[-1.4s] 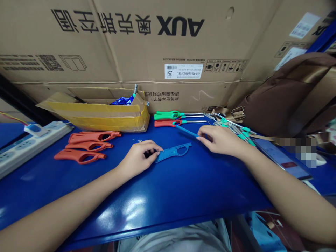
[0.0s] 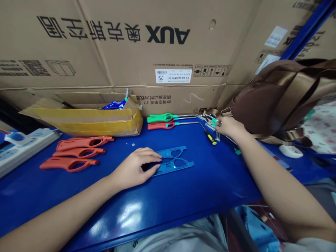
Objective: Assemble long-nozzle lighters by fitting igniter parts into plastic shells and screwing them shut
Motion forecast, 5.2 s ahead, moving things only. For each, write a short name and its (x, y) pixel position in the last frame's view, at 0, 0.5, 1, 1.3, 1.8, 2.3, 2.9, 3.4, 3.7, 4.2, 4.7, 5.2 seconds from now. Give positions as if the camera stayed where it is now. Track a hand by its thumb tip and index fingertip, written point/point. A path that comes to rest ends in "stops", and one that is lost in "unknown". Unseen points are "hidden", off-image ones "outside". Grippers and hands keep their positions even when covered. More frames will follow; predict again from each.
blue lighter shell half (base): (171, 167) (171, 166) (171, 166) (171, 165) (165, 165) (165, 165) (165, 165) (165, 165) (165, 165) (168, 165) (167, 165) (163, 165)
metal nozzle with green tip and wires: hidden (212, 121) (212, 114) (201, 110) (171, 139) (160, 165) (170, 147) (170, 154) (169, 163) (185, 149) (188, 148) (194, 158)
left hand: (159, 165)/(164, 163) (159, 164)/(163, 163) (159, 164)/(164, 164) (158, 162)/(163, 163) (155, 158)/(159, 158) (167, 167)/(167, 162) (154, 154)/(155, 153) (158, 159)/(158, 156) (164, 166)/(164, 161) (161, 171)/(163, 154) (159, 171)/(163, 156) (150, 172)/(158, 156)
right hand: (218, 129)/(217, 126) (216, 131)/(216, 128) (215, 120)/(215, 117) (207, 116)/(206, 113) (180, 141)/(180, 142) (175, 164)/(171, 164) (188, 145)/(186, 144) (182, 158)/(175, 147) (174, 166)/(169, 164) (186, 152)/(183, 152) (190, 150)/(188, 151) (192, 161)/(188, 163)

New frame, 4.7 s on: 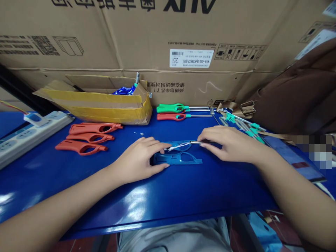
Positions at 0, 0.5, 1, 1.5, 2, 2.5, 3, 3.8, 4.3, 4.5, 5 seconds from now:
metal nozzle with green tip and wires: (201, 143) (206, 155) (202, 154) (203, 155) (202, 153) (203, 155) (198, 160) (204, 161) (208, 162) (206, 162) (210, 164)
left hand: (167, 164)/(172, 148) (158, 164)/(167, 148) (158, 164)/(167, 150) (159, 163)/(167, 150) (159, 163)/(168, 151) (166, 165)/(172, 154) (172, 167)/(178, 154) (173, 168)/(179, 154) (173, 168)/(180, 156) (173, 168)/(181, 161) (174, 168)/(181, 161)
right hand: (203, 145)/(200, 146) (203, 157)/(199, 159) (198, 155)/(193, 157) (199, 157)/(194, 158) (188, 155)/(191, 157) (192, 158)/(195, 159) (185, 160)/(178, 154) (187, 161)/(177, 161) (200, 163)/(194, 163) (199, 163)/(197, 166) (203, 173)/(200, 176)

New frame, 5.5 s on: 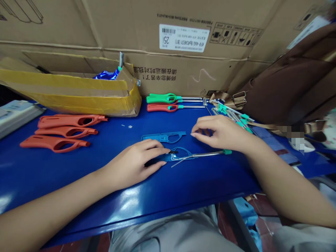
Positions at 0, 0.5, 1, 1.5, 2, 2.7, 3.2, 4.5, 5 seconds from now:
green plastic trigger: hidden hidden (224, 109) (217, 105) (196, 127) (196, 127) (190, 134) (177, 154) (176, 156)
right hand: (194, 135)/(193, 137) (230, 112)/(229, 112) (223, 115)/(217, 111) (218, 106)/(217, 105) (197, 129)/(194, 128) (200, 128)/(192, 129) (187, 130)/(189, 127) (188, 155)/(188, 158) (185, 156)/(186, 161)

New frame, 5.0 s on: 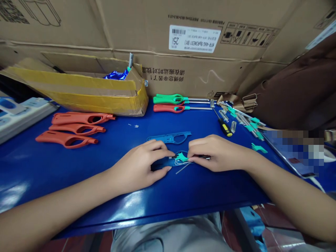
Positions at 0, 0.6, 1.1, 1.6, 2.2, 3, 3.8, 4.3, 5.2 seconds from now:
left hand: (169, 166)/(177, 157) (168, 170)/(177, 160) (169, 169)/(177, 160) (171, 169)/(178, 159) (170, 156)/(178, 156) (171, 155)/(176, 153) (172, 155)/(175, 152) (172, 154)/(174, 153) (172, 164)/(184, 153)

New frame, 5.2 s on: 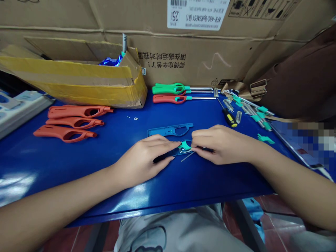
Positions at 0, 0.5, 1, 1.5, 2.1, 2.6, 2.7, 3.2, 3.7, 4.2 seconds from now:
green plastic trigger: (185, 146) (187, 146) (187, 147) (185, 147) (182, 147) (179, 151) stops
left hand: (173, 157)/(186, 146) (173, 157)/(188, 144) (171, 159)/(183, 144) (174, 159)/(181, 149) (172, 158)/(181, 146) (160, 167)/(178, 152) (160, 168)/(176, 153) (162, 165)/(180, 155) (164, 164)/(179, 158) (165, 164)/(180, 158)
right hand: (195, 148)/(198, 153) (197, 148)/(200, 153) (197, 150)/(202, 156) (197, 148)/(199, 153) (188, 149)/(192, 149) (193, 160)/(188, 159) (192, 160)/(187, 161) (198, 154)/(195, 157) (198, 157)/(195, 161) (198, 157)/(195, 161)

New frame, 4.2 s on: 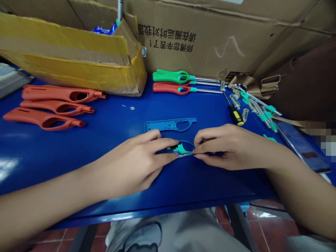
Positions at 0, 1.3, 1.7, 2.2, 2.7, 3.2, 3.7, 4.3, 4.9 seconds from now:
blue lighter shell half (base): (175, 150) (182, 144) (185, 146) (181, 147) (176, 148) stops
metal nozzle with green tip and wires: (210, 153) (246, 148) (246, 148) (246, 148) (246, 148) (246, 148) (246, 148) hidden hidden
green plastic trigger: (181, 149) (191, 144) stops
small clear gas tank with valve: hidden hidden (229, 101) (178, 149) (180, 141) (180, 145) (177, 133) (178, 138) (178, 139)
left hand: (164, 162)/(181, 156) (162, 149)/(183, 140) (161, 156)/(185, 144) (182, 151)/(183, 130) (178, 146)/(181, 130) (178, 149)/(186, 143) (179, 138)/(180, 131) (173, 140)/(183, 138) (174, 143)/(182, 137)
right hand: (202, 157)/(197, 160) (243, 117)/(240, 112) (228, 107)/(227, 100) (185, 154)/(180, 148) (188, 146)/(186, 140) (190, 146)/(187, 143) (190, 149)/(188, 150) (185, 145)/(187, 143) (184, 145)/(186, 142)

